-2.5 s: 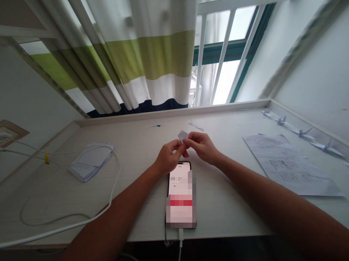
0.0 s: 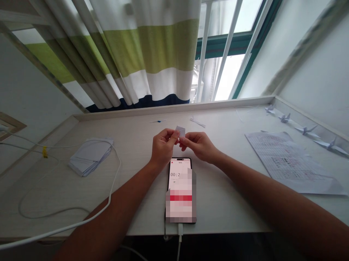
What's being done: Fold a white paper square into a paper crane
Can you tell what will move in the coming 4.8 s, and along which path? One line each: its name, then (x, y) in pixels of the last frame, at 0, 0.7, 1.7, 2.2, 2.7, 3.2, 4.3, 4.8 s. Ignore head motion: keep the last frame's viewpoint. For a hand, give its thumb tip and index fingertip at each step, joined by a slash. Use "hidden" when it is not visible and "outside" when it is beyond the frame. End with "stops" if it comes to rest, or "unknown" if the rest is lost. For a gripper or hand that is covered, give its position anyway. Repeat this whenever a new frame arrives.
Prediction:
left hand: (181, 131)/(179, 136) (180, 131)/(177, 139) (182, 130)/(180, 140) (182, 134)/(180, 140) (181, 136)/(178, 142) (182, 135)/(179, 132) (183, 136)/(177, 129) (183, 136)/(183, 138)
right hand: (178, 139)/(178, 145) (179, 137)/(180, 143) (179, 137)/(180, 144) (180, 137)/(178, 147) (182, 135)/(186, 129) (183, 135)/(184, 131) (182, 135)/(187, 137) (181, 137)/(181, 137)

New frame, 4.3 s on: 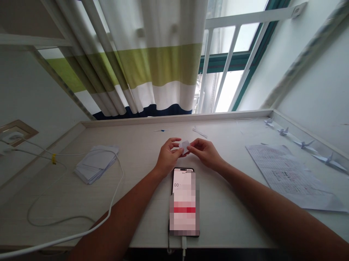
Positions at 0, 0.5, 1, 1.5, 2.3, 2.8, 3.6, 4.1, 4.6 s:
left hand: (187, 147)/(181, 139) (187, 147)/(186, 148) (187, 147)/(185, 146) (187, 148)/(185, 142) (188, 146)/(185, 145) (187, 146)/(185, 146) stops
right hand: (186, 147)/(190, 148) (185, 148)/(185, 148) (188, 147)/(187, 145) (187, 148)/(187, 142) (187, 147)/(187, 146) stops

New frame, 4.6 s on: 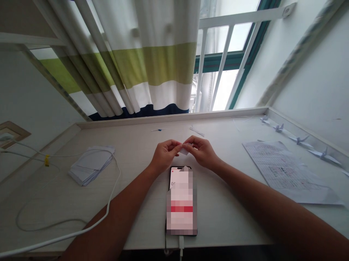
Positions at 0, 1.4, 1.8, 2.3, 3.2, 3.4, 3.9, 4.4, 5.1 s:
small folded white paper: (184, 150) (185, 151) (184, 150) (182, 150) (183, 148) (183, 148) (178, 146) (181, 148) (181, 151)
right hand: (182, 144)/(184, 147) (183, 145)/(184, 148) (183, 145)/(184, 147) (183, 147)/(180, 143) (184, 143)/(184, 146) (185, 142)/(187, 144) (182, 153)/(177, 153) (184, 145)/(182, 142) (184, 147)/(179, 147)

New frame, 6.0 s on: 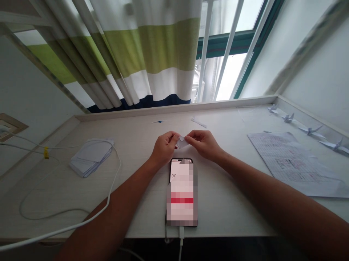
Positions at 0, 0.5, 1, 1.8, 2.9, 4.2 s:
left hand: (181, 133)/(181, 140) (181, 132)/(180, 139) (184, 135)/(183, 137) (184, 136)/(182, 137) (185, 139)/(183, 134) (186, 142)/(183, 130)
right hand: (184, 137)/(185, 142) (184, 139)/(183, 135) (184, 137)/(183, 137) (185, 144)/(177, 145) (185, 140)/(183, 142) (185, 136)/(186, 135)

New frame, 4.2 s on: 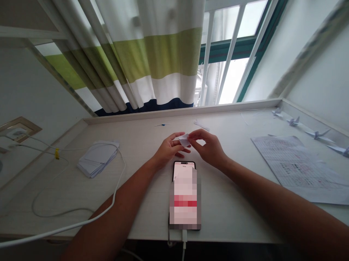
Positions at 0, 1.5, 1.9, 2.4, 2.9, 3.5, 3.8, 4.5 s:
small folded white paper: (184, 140) (186, 146) (188, 146) (187, 145) (190, 148) (190, 148) (191, 147) (189, 146)
left hand: (189, 145)/(186, 133) (190, 146)/(186, 146) (190, 147)/(188, 145) (186, 136)/(185, 142) (190, 144)/(187, 143) (193, 146)/(188, 144) stops
right hand: (188, 139)/(189, 138) (186, 143)/(187, 146) (187, 142)/(188, 143) stops

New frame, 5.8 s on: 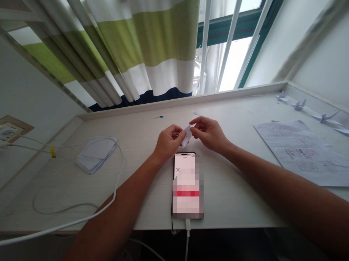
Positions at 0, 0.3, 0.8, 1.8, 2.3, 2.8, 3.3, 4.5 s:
left hand: (190, 132)/(184, 134) (188, 130)/(183, 132) (190, 132)/(185, 132) (196, 140)/(187, 132) (194, 136)/(187, 128) (192, 133)/(187, 126) (191, 133)/(188, 124) (190, 131)/(183, 133)

